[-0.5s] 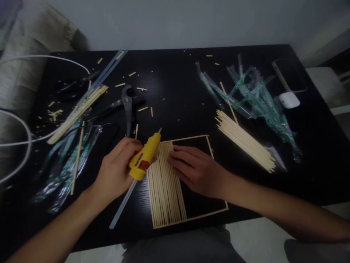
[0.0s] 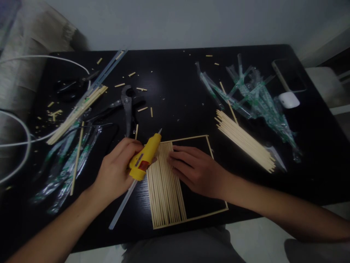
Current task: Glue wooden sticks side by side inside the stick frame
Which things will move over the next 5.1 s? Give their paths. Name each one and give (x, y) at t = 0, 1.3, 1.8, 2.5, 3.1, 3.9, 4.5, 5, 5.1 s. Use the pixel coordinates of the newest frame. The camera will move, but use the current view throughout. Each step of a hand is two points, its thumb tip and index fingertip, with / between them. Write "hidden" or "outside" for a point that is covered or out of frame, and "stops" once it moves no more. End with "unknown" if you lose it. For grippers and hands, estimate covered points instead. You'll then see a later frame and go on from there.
yellow hot glue gun: (145, 156) (145, 156) (145, 156) (146, 156) (137, 154) (147, 154) (141, 154) (131, 149) (129, 149)
left hand: (149, 158)/(146, 154) (148, 156)/(146, 154) (150, 158)/(146, 154) (149, 159)/(146, 155) (148, 157)/(145, 152) (157, 157)/(145, 157) (150, 158)/(140, 158) (138, 151)/(133, 148) (137, 151)/(133, 148)
right hand: (174, 167)/(166, 163) (173, 167)/(166, 163) (173, 167)/(166, 164) (173, 167)/(167, 162) (173, 167)/(167, 162) (173, 166)/(166, 162) (173, 167)/(166, 161) (175, 165)/(166, 162) (184, 156)/(176, 154)

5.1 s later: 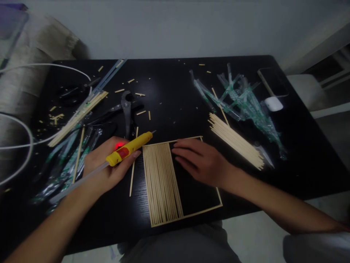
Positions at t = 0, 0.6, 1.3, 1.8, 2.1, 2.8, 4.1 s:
yellow hot glue gun: (129, 149) (131, 150) (132, 145) (133, 146) (132, 146) (134, 149) (141, 152)
thin wooden stick: hidden (225, 142) (183, 188) (180, 178) (179, 178) stops
left hand: (136, 151)/(132, 148) (137, 153)/(134, 152) (136, 150)/(132, 149) (138, 150)/(134, 149) (139, 149)/(134, 148) (142, 151)/(138, 151) (148, 155)/(142, 158)
right hand: (180, 155)/(173, 154) (228, 143)/(225, 144) (182, 193)/(174, 187) (187, 184)/(173, 178) (183, 173)/(174, 169) (176, 175)/(168, 166) (175, 172)/(170, 165)

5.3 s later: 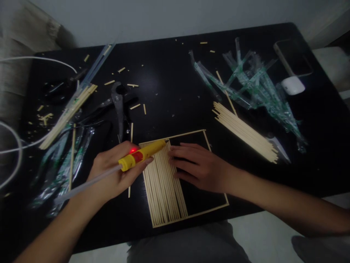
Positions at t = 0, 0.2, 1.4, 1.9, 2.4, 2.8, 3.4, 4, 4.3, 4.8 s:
yellow hot glue gun: (142, 154) (142, 154) (136, 154) (139, 154) (133, 155) (141, 156) (122, 152) (127, 154) (125, 155) (122, 152)
thin wooden stick: hidden hidden hidden hidden hidden hidden hidden hidden (231, 131) (243, 126)
left hand: (147, 158)/(141, 161) (148, 157)/(144, 159) (142, 158)/(136, 161) (146, 157)/(140, 160) (139, 157)/(131, 163) (146, 159)/(141, 162) (130, 153)/(128, 156) (129, 158)/(127, 161) (128, 159)/(126, 163) (125, 158)/(123, 162)
right hand: (175, 173)/(168, 165) (174, 173)/(169, 165) (174, 173)/(169, 166) (174, 173)/(169, 165) (174, 173)/(168, 165) (174, 173)/(170, 165) (175, 173)/(169, 165) (210, 127)/(206, 125) (231, 130)/(227, 127) (237, 124)/(235, 119)

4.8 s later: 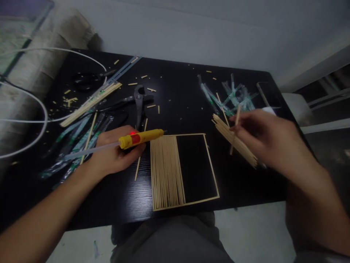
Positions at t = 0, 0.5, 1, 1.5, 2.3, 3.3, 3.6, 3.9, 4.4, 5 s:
yellow hot glue gun: (141, 137) (139, 137) (140, 137) (140, 137) (143, 140) (150, 143) (151, 143) (150, 144) (150, 146) (153, 151)
thin wooden stick: (235, 130) (187, 172) (189, 168) (188, 168) (183, 168) stops
left hand: (142, 143)/(139, 146) (142, 140)/(138, 142) (144, 141)/(140, 143) (143, 141)/(140, 144) (148, 143)/(145, 145) (156, 147)/(154, 147) (155, 146)/(154, 147) (155, 146)/(154, 147) (151, 150)/(154, 142) (155, 155)/(152, 144)
right hand: (231, 128)/(230, 124) (185, 183)/(180, 181) (189, 167)/(183, 167) (193, 162)/(181, 164) (186, 163)/(180, 162) (185, 165)/(179, 162) (185, 170)/(179, 164) (185, 169)/(178, 164) (184, 183)/(179, 168) (186, 189)/(180, 180)

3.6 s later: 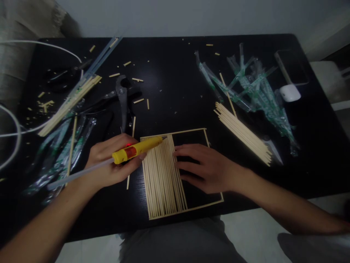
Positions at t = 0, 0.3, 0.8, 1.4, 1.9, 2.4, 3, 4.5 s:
yellow hot glue gun: (137, 149) (137, 149) (139, 150) (145, 154) (144, 153) (145, 152) (145, 152) (140, 145)
left hand: (143, 152)/(142, 153) (143, 151)/(142, 152) (141, 155)/(143, 145) (149, 158)/(143, 146) (152, 159)/(143, 145) (152, 159)/(142, 145) (154, 159)/(142, 145) (148, 150)/(141, 151)
right hand: (182, 174)/(174, 168) (182, 173)/(174, 168) (181, 189)/(175, 172) (184, 195)/(177, 184) (183, 195)/(174, 176) (182, 195)/(173, 174) (182, 196)/(172, 175) (181, 196)/(170, 172)

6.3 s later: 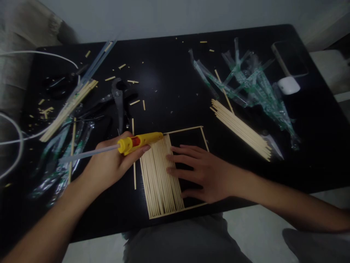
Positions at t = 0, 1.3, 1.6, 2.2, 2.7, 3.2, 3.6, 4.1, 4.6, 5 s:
yellow hot glue gun: (139, 142) (134, 145) (132, 143) (133, 144) (132, 146) (145, 151) (148, 160) (144, 156) (145, 158) (137, 158)
left hand: (146, 147)/(137, 151) (140, 150)/(135, 154) (140, 149)/(136, 152) (142, 148)/(133, 157) (139, 151)/(130, 157) (155, 159)/(145, 149) (158, 165)/(147, 156) (158, 163)/(144, 153) (156, 163)/(144, 155) (150, 157)/(139, 153)
right hand: (180, 194)/(168, 172) (180, 194)/(167, 172) (180, 194)/(168, 172) (180, 195)/(168, 172) (180, 195)/(168, 172) (180, 194)/(168, 173) (180, 194)/(168, 173) (179, 195)/(168, 173) (175, 187)/(168, 169) (217, 119)/(214, 119)

